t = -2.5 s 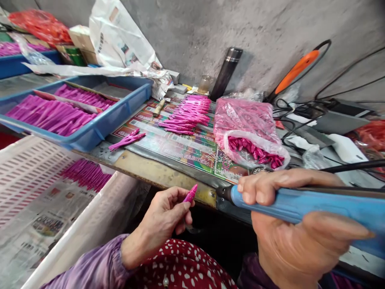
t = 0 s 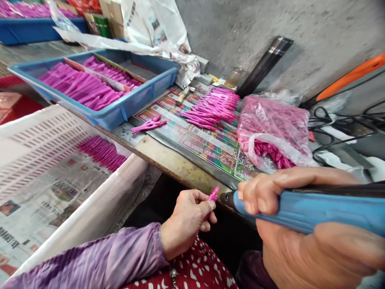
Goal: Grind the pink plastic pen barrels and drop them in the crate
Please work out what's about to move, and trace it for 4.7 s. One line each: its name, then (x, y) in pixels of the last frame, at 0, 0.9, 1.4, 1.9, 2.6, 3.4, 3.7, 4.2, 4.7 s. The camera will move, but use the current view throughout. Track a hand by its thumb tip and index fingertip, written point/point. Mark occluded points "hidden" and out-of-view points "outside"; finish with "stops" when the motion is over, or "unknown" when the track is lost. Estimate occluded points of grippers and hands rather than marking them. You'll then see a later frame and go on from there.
blue electric rotary grinder: (313, 212) (308, 194) (322, 201) (329, 206) (338, 198) (355, 201) (369, 200) (373, 190) (378, 190)
pink plastic pen barrel: (210, 202) (210, 201) (201, 190) (157, 129) hidden hidden hidden hidden hidden
pink plastic pen barrel: hidden hidden hidden hidden hidden hidden hidden (211, 117) (213, 143)
left hand: (213, 204)/(212, 206) (215, 202)/(212, 205) (203, 191)/(201, 196) (159, 129)/(162, 131) (199, 119)/(198, 122) (215, 114)/(213, 116) (212, 112)/(212, 113) (216, 122)/(215, 121) (222, 145)/(219, 147)

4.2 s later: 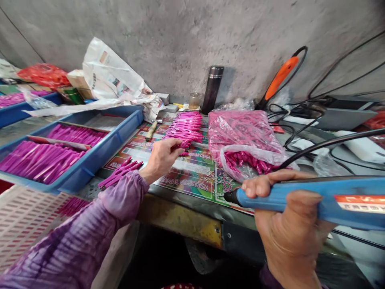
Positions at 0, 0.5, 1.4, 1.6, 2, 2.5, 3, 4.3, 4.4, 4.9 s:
blue electric rotary grinder: (313, 201) (316, 199) (308, 208) (303, 211) (299, 213) (307, 217) (317, 222) (320, 229) stops
pink plastic pen barrel: (177, 147) (181, 173) (206, 210) (205, 212) (204, 212) (204, 213) stops
left hand: (183, 150)/(182, 149) (188, 175)/(190, 176) (204, 210)/(205, 215) (202, 212)/(203, 219) (201, 214)/(201, 223) (200, 214)/(207, 210) (202, 215)/(207, 212) (201, 217)/(207, 212) stops
right hand: (305, 188)/(276, 182) (302, 185)/(275, 184) outside/(294, 194) outside/(294, 191) unknown

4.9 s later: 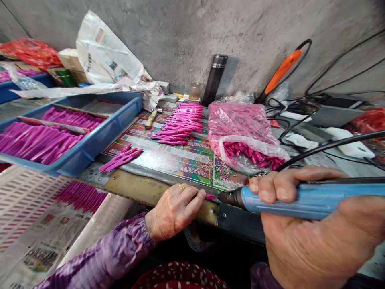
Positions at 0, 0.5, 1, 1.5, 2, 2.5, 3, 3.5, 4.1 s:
blue electric rotary grinder: (312, 200) (309, 200) (312, 201) (326, 204) (333, 241) hidden (262, 261) (254, 254) (239, 227)
pink plastic pen barrel: (205, 197) (204, 196) (203, 196) (204, 195) (194, 204) (185, 225) (190, 230) (192, 228) (196, 223)
left hand: (199, 201)/(207, 194) (200, 201)/(207, 196) (198, 199)/(201, 204) (199, 197)/(204, 195) (197, 207)/(201, 210) (197, 226)/(193, 227) (202, 223)/(194, 228) (201, 221)/(195, 227) (203, 221)/(199, 229)

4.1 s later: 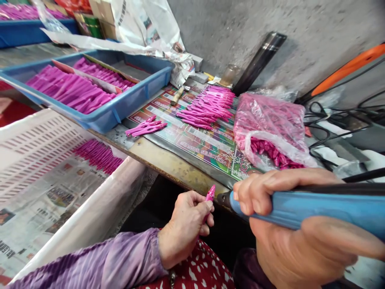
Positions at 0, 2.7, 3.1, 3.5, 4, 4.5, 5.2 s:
blue electric rotary grinder: (311, 210) (327, 204) (321, 201) (334, 203) (370, 195) (364, 186) (366, 185)
pink plastic pen barrel: (208, 202) (150, 130) hidden hidden hidden hidden hidden
pink plastic pen barrel: hidden hidden hidden hidden hidden (205, 121) (215, 168)
left hand: (216, 203)/(211, 208) (164, 129)/(166, 129) (196, 114)/(194, 118) (201, 114)/(199, 117) (199, 110)/(200, 110) (212, 122)/(207, 123) (216, 167)/(219, 171)

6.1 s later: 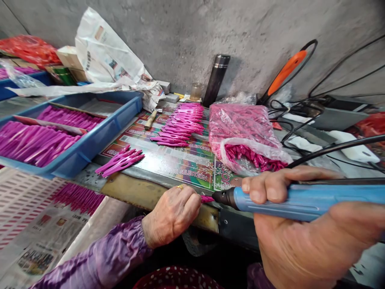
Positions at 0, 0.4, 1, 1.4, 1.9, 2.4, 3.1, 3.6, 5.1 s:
blue electric rotary grinder: (308, 201) (320, 206) (329, 214) (336, 220) (335, 221) (336, 222) (370, 241) hidden hidden
left hand: (199, 202)/(200, 208) (197, 200)/(206, 193) (197, 200)/(206, 195) (197, 202)/(206, 196) (196, 203)/(206, 197) (197, 203)/(202, 203) (197, 198)/(203, 197) stops

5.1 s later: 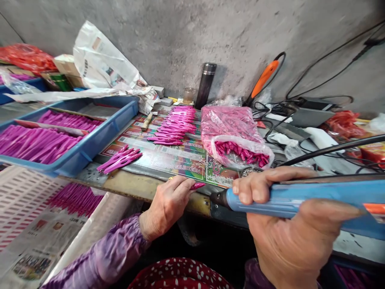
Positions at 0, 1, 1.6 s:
blue electric rotary grinder: (302, 201) (245, 213) (235, 214)
pink plastic pen barrel: (192, 187) (179, 228) (183, 223)
left hand: (191, 188)/(197, 186) (195, 214)/(190, 219) (197, 212)/(189, 219)

